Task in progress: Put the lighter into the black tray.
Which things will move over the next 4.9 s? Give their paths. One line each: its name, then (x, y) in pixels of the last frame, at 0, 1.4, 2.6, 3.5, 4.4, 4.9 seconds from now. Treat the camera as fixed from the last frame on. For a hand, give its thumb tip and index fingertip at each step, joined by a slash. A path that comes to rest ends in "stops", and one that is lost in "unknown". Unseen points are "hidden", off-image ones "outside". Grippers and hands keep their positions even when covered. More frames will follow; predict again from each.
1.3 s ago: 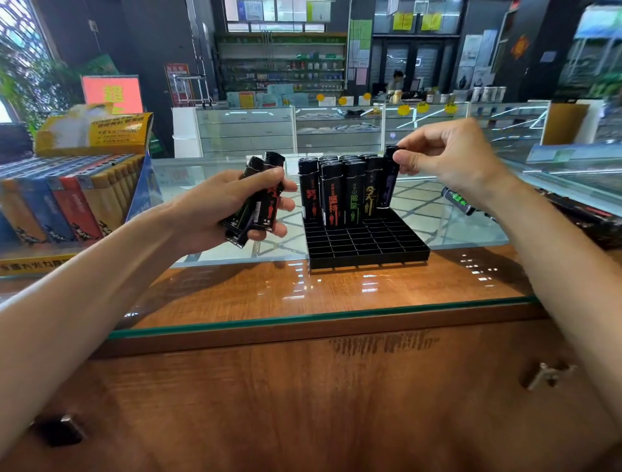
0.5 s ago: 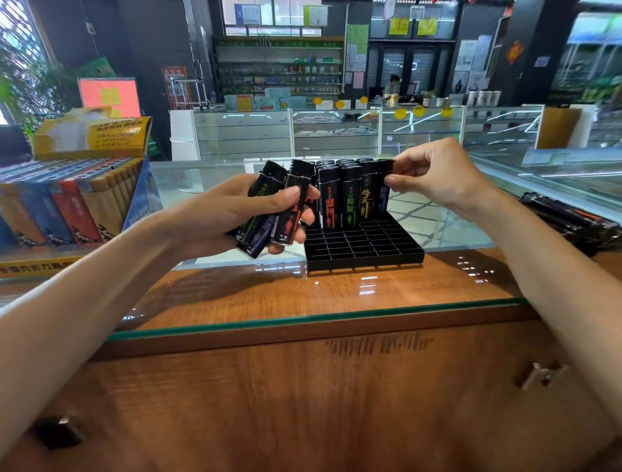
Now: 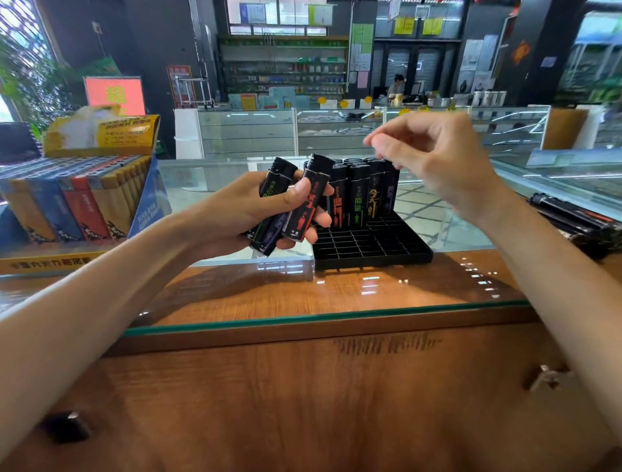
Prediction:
black lighter with red lettering: (307, 198) (314, 181) hidden (317, 195) stops
black lighter with purple lettering: (274, 226) (261, 197) (293, 189) (393, 169) (393, 191) (392, 189)
black lighter with green lettering: (271, 198) (240, 185) (260, 186) (260, 190) (278, 191) (298, 192)
left hand: (312, 185)/(330, 200) (272, 157)/(294, 176) (298, 184)/(327, 181) (297, 168)/(316, 186) (292, 172)/(307, 177) (293, 186)/(314, 175)
right hand: (370, 143)/(366, 145) (310, 152)/(313, 139) (318, 151)/(297, 127) (408, 138)/(402, 130) (389, 175)/(395, 159) (394, 183)/(405, 173)

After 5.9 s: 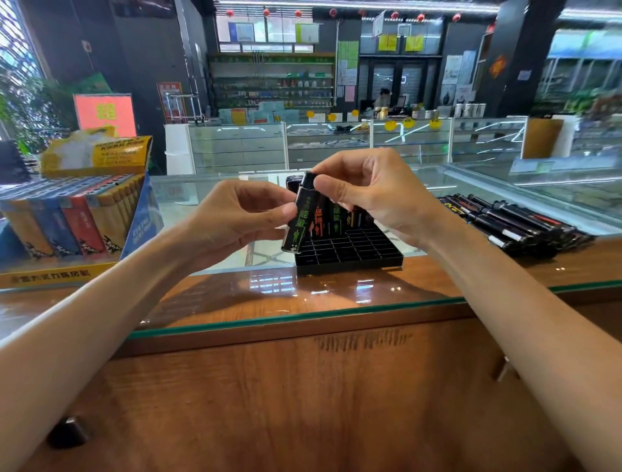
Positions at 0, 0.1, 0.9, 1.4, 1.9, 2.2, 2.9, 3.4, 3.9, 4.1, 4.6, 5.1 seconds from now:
black lighter with green lettering: (300, 212) (318, 203) (358, 205) (342, 210) (337, 212) (338, 211) (338, 210) (340, 211) (337, 211) (338, 212) (338, 204) (338, 204)
left hand: (300, 214)/(303, 207) (299, 214)/(307, 211) (302, 295)/(312, 293) (306, 320)/(319, 291) (305, 319)/(316, 292) (305, 321)/(317, 293) (305, 319)/(316, 293) (305, 320)/(316, 291) (306, 319)/(317, 290) (307, 320)/(318, 292) (465, 242)/(464, 228) (548, 197)/(471, 224)
right hand: (314, 185)/(308, 183) (329, 173)/(324, 173) (339, 189)/(364, 183) (333, 196)/(349, 186) (335, 212)/(345, 203) (336, 215)/(344, 206) (335, 217)/(346, 208) (337, 217)/(347, 212) (333, 220)/(345, 210) (336, 219)/(349, 208) (592, 212)/(594, 208) (609, 241)/(604, 236)

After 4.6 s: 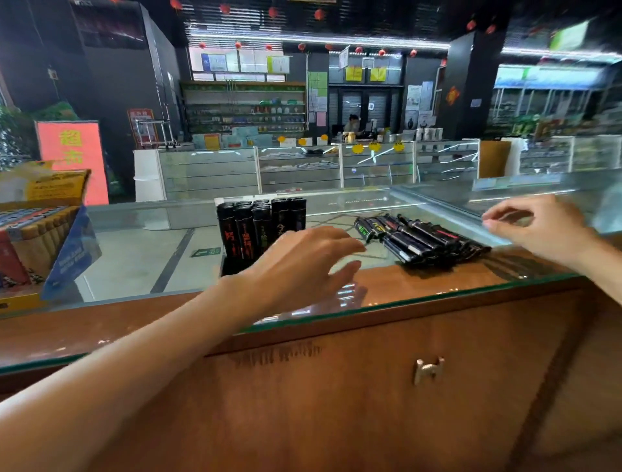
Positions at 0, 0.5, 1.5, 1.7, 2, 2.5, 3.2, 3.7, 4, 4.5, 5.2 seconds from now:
black lighter with purple lettering: hidden hidden hidden hidden (398, 227) (276, 248) (262, 238) (301, 214) (300, 219) (298, 226) (296, 224)
black lighter with purple lettering: hidden hidden hidden hidden (384, 220) (258, 241) (191, 237) (200, 240) (203, 236) (210, 234) (215, 241)
black lighter with purple lettering: hidden hidden hidden hidden hidden hidden (179, 252) (182, 260) (182, 259) (187, 258) (187, 265)
black lighter with purple lettering: hidden hidden hidden hidden (368, 228) (238, 256) (167, 251) (164, 255) (164, 255) (169, 254) (170, 260)
left hand: (363, 258)/(368, 246) (446, 215)/(392, 241) (393, 244)/(395, 247) (392, 244)/(388, 243) (411, 232)/(402, 233) (296, 253)/(288, 240) (205, 220)/(214, 234) (204, 237)/(218, 240) (204, 233)/(220, 234) (207, 232)/(229, 231) (214, 244)/(235, 241)
right hand: (482, 226)/(483, 224) (502, 251)/(501, 247) (506, 250)/(504, 247) (506, 251)/(503, 247) (518, 235)/(512, 224) (283, 228)/(282, 232) (266, 220)/(264, 215) (305, 197)/(303, 190) (302, 207)/(304, 194) (298, 217)/(304, 206) (300, 212)/(304, 207)

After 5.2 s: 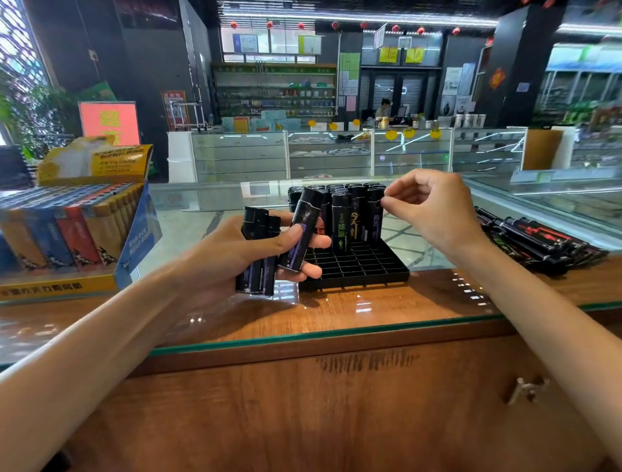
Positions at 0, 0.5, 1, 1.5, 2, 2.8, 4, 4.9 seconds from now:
black lighter with purple lettering: (300, 230) (302, 231) (380, 210) (378, 219) (379, 219) hidden (376, 215) hidden
black lighter with purple lettering: (269, 255) (272, 260) (248, 248) (255, 250) (287, 239) (304, 243) (388, 216) (381, 222)
black lighter with purple lettering: (252, 249) (255, 254) (237, 255) (252, 253) (267, 251) (276, 254) (263, 243) (278, 245)
left hand: (299, 233)/(321, 230) (302, 233)/(329, 241) (284, 205)/(287, 231) (296, 234)/(288, 232) (286, 227)/(309, 229) (298, 231)/(334, 234) (287, 215)/(312, 218) (293, 231)/(317, 235)
right hand: (381, 201)/(385, 195) (321, 211)/(293, 204) (385, 193)/(381, 185) (376, 205)/(377, 200) (376, 211)/(384, 202) (330, 211)/(306, 207) (392, 196)/(389, 178) (380, 227)/(388, 220)

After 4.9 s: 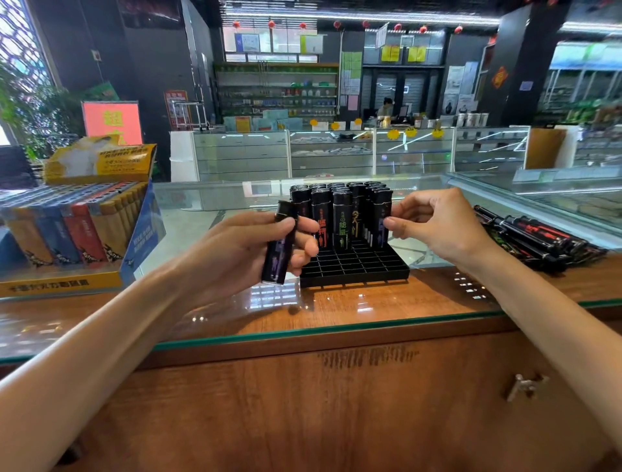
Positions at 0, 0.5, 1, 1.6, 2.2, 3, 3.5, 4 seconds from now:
black lighter with purple lettering: (280, 242) (291, 238) (304, 236) (368, 215) (385, 220) stops
bunch of black lighters: hidden hidden hidden hidden hidden hidden (519, 241) (501, 248)
left hand: (294, 229)/(317, 232) (295, 217)/(330, 233) (300, 225)/(344, 238) (304, 240)/(323, 245) (284, 329)/(298, 299) (283, 331)/(285, 310) (517, 234)/(477, 258) (547, 236)/(486, 241)
right hand: (380, 225)/(388, 218) (374, 204)/(376, 205) (337, 210)/(309, 201) (387, 195)/(371, 184) (391, 209)/(392, 195) (426, 210)/(421, 203) (592, 256)/(594, 250) (601, 249)/(596, 240)

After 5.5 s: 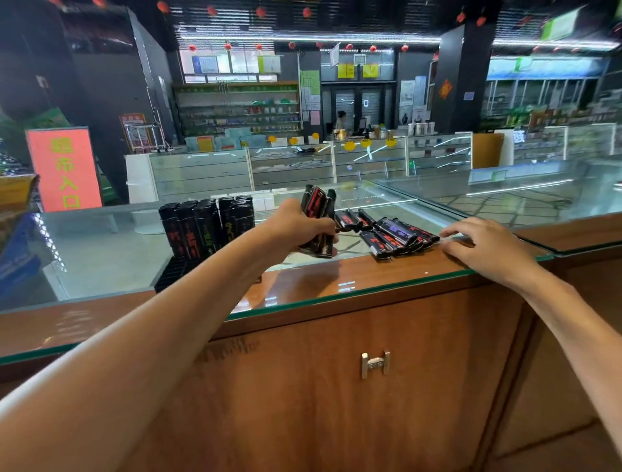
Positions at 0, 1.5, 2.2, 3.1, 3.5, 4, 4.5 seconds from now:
black lighter with gold lettering: (328, 223) (194, 244) (214, 236) (218, 223) (219, 228) stops
bunch of black lighters: (314, 220) (95, 240) (102, 243) (102, 246) stops
left hand: (334, 230)/(328, 228) (131, 241)/(144, 245) (136, 250)/(148, 249) (136, 248)/(144, 255) (136, 252)/(148, 255) (140, 251)/(154, 246) (130, 248)/(156, 246)
right hand: (439, 241)/(439, 236) (189, 230)/(186, 218) (213, 230)/(213, 202) (202, 204)/(213, 190) (217, 205)/(209, 197) (217, 197)/(216, 193) (226, 191)/(219, 189)

